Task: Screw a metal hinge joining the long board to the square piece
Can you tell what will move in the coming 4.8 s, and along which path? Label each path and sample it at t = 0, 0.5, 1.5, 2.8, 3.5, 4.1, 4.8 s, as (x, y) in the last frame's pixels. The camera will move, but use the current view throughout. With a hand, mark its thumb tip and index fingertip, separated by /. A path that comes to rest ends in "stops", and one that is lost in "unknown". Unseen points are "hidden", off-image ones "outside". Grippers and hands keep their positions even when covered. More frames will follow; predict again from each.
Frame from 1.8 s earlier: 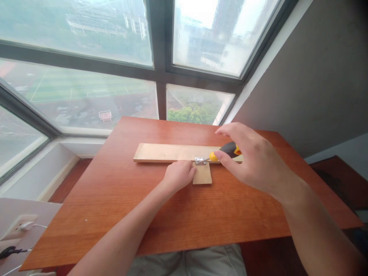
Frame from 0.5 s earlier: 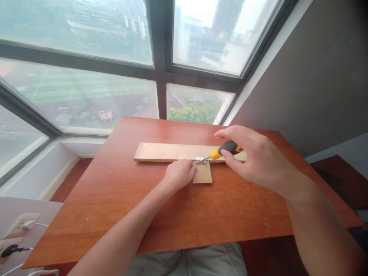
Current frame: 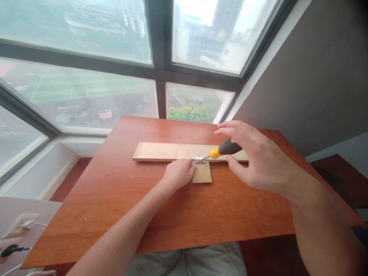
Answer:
yellow and black screwdriver: (221, 150) (221, 149) (221, 149) (219, 147) (226, 146) (234, 150) (234, 150)
right hand: (229, 156)/(215, 136) (225, 144)/(222, 129) (225, 154)/(215, 135) (221, 151)/(218, 132) (233, 145)/(228, 138) (240, 148)/(239, 143) (240, 149)/(239, 145)

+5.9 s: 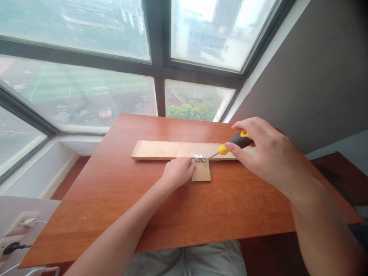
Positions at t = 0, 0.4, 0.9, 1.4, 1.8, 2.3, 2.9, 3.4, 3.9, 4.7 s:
left hand: (194, 165)/(189, 172) (194, 165)/(188, 172) (194, 164)/(188, 172) (194, 164)/(188, 174) (195, 166)/(190, 178) (195, 166)/(189, 175) (195, 166)/(189, 175) (196, 169)/(189, 180) (195, 168)/(188, 177) (195, 168)/(188, 176)
right hand: (233, 145)/(233, 132) (231, 143)/(232, 133) (230, 141)/(231, 133) (233, 139)/(231, 130) (231, 136)/(231, 132) (234, 136)/(232, 125) (230, 139)/(232, 129) (232, 135)/(236, 133) (233, 140)/(229, 126) (234, 142)/(227, 127)

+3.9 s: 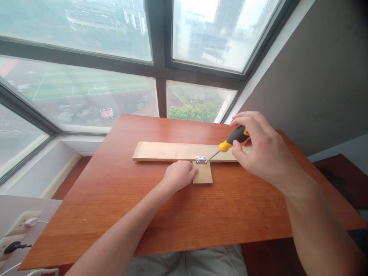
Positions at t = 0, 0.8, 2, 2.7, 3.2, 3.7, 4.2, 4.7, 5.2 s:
yellow and black screwdriver: (229, 142) (229, 143) (230, 143) (231, 144) (231, 145) (231, 144) (235, 147) (232, 144) (231, 143)
right hand: (235, 142)/(231, 129) (236, 145)/(229, 130) (236, 143)/(231, 128) (241, 144)/(234, 130) (240, 147)/(229, 129) (235, 140)/(232, 128) (244, 137)/(238, 119) (244, 147)/(231, 125) (238, 145)/(233, 129)

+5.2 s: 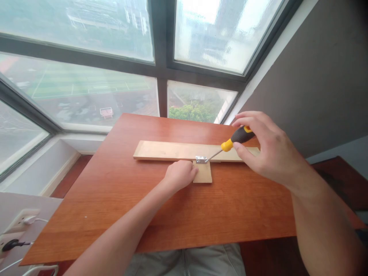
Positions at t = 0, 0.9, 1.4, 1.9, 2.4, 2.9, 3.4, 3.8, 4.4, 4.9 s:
yellow and black screwdriver: (232, 143) (245, 142) (251, 141) (250, 145) (244, 149) (240, 150) (236, 154) (239, 147) (234, 147) (222, 144)
left hand: (196, 169)/(189, 177) (196, 168)/(188, 176) (201, 159)/(199, 158) (210, 157)/(207, 160) (195, 161)/(196, 161) stops
right hand: (239, 145)/(234, 129) (252, 134)/(254, 117) (266, 131)/(272, 128) (267, 138)/(270, 137) (259, 142)/(260, 142) (253, 143)/(256, 142) (246, 145)/(249, 141) (249, 139)/(255, 133) (239, 141)/(246, 133) (228, 144)/(220, 133)

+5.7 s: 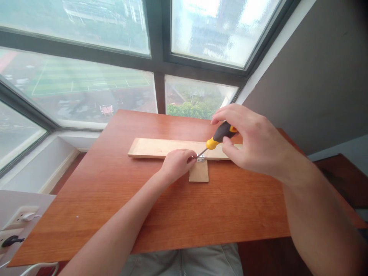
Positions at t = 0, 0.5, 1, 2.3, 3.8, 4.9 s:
yellow and black screwdriver: (217, 140) (215, 140) (216, 138) (216, 139) (226, 143) (230, 143)
small silver screw: (197, 158) (197, 158) (197, 158) (196, 158) (194, 156) (185, 167)
left hand: (193, 160)/(195, 161) (193, 160)/(195, 162) (193, 160)/(195, 162) (191, 161)/(195, 160) (195, 155)/(195, 157) (180, 155)/(183, 155)
right hand: (222, 137)/(213, 128) (215, 136)/(211, 122) (214, 133)/(214, 123) (219, 130)/(214, 119) (232, 136)/(224, 126) (238, 136)/(231, 128)

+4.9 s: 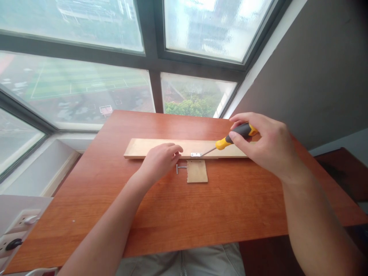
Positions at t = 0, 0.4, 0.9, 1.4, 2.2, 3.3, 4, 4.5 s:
yellow and black screwdriver: (228, 141) (219, 137) (215, 137) (203, 128) (201, 128) (201, 130) (200, 131) (198, 131)
left hand: (177, 155)/(181, 155) (180, 157)/(178, 145) (180, 155)/(177, 145) (180, 155)/(178, 142) (182, 157)/(180, 144) stops
right hand: (235, 134)/(228, 126) (228, 129)/(224, 121) (216, 127)/(215, 120) (199, 106)/(206, 105) (193, 108)/(201, 110) (196, 112)/(201, 111) (199, 117)/(197, 111) (198, 117)/(195, 116)

